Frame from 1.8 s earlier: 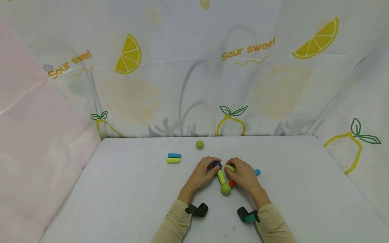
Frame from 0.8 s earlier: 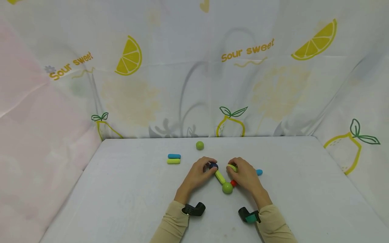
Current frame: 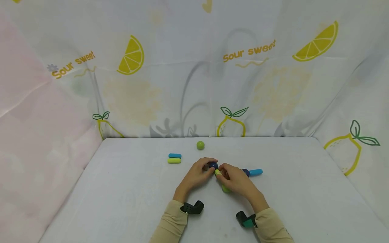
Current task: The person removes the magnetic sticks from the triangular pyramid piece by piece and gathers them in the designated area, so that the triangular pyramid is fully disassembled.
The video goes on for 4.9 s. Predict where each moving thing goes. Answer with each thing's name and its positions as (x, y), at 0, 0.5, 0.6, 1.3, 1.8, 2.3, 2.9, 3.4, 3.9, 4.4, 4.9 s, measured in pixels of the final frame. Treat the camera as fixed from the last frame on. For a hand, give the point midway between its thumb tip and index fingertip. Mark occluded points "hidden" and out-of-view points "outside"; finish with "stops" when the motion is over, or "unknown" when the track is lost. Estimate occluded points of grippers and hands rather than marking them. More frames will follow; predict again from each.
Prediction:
dark blue ball: (213, 166) (213, 166) (213, 166) (208, 160) (206, 156) (193, 149) (190, 144) (192, 145) (199, 154) (193, 145) (192, 144)
green ball: (226, 188) (226, 188) (226, 188) hidden hidden hidden (227, 184) (225, 182) (225, 181) (224, 181) (224, 177)
left hand: (212, 166) (213, 166) (213, 166) (209, 159) (205, 155) (192, 149) (189, 144) (190, 144) (195, 153) (190, 147) (188, 144)

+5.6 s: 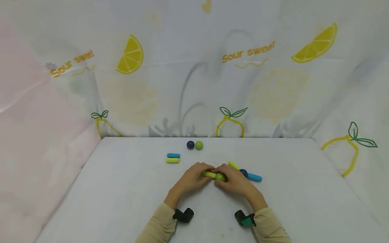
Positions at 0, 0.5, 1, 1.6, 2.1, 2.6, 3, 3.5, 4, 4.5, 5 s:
yellow-green magnetic stick: (210, 174) (208, 176) (207, 177) (199, 175) (193, 171) (184, 166) (176, 162) (172, 161) stops
left hand: (210, 174) (208, 177) (207, 178) (199, 177) (192, 173) (184, 168) (176, 163) (171, 163) (171, 164) (171, 164) (181, 161)

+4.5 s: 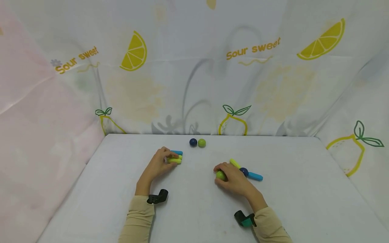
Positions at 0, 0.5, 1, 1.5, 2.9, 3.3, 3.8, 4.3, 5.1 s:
green ball: (221, 175) (220, 177) (218, 172) (217, 172) (214, 176) (215, 165) (213, 147) (213, 141) (209, 143)
yellow-green magnetic stick: (235, 164) (234, 165) (235, 163) hidden (230, 162) (230, 162) (228, 162) stops
light blue magnetic stick: (255, 176) (255, 177) (256, 185) hidden (254, 177) (254, 177) (252, 176) stops
left hand: (174, 161) (183, 159) (213, 172) (215, 173) (214, 177) (214, 167) (212, 149) (211, 141) (209, 142)

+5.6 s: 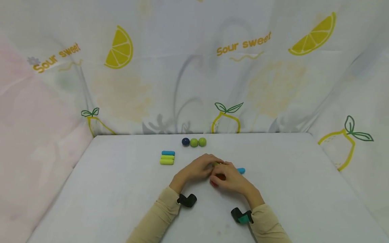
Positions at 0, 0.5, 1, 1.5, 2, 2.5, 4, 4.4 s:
yellow-green magnetic stick: (218, 164) (210, 169) (210, 170) (210, 174) (212, 177) (211, 177) (207, 181) (206, 180)
light blue magnetic stick: (240, 171) (223, 154) (217, 156) (210, 162) stops
red magnetic stick: (218, 180) (225, 178) (227, 175) (230, 171) stops
left hand: (215, 164) (211, 170) (209, 172) (208, 177) (209, 180) (209, 181) (205, 182) (204, 182)
right hand: (208, 181) (214, 168) (222, 174) (221, 172) (216, 172) stops

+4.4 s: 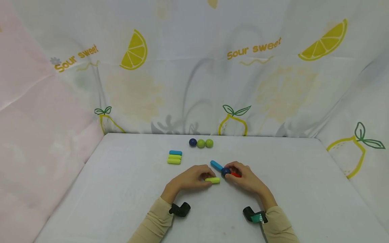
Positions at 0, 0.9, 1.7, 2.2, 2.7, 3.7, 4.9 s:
yellow-green magnetic stick: (213, 180) (198, 169) (181, 162) (173, 162) (172, 165) hidden (173, 165)
left hand: (210, 182) (194, 172) (177, 164) (169, 165) (168, 166) (188, 160) (214, 173)

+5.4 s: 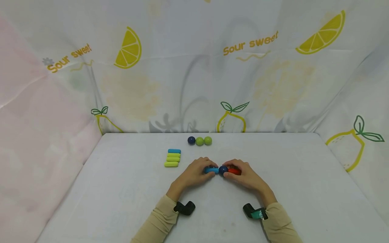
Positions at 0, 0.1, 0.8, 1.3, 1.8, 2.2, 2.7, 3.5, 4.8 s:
light blue magnetic stick: (212, 170) (212, 170) (211, 174) (206, 171) (200, 167) (191, 162) (183, 161) (173, 162) (171, 167)
left hand: (213, 172) (213, 171) (211, 174) (205, 173) (199, 169) (190, 165) (182, 163) (172, 164) (171, 169)

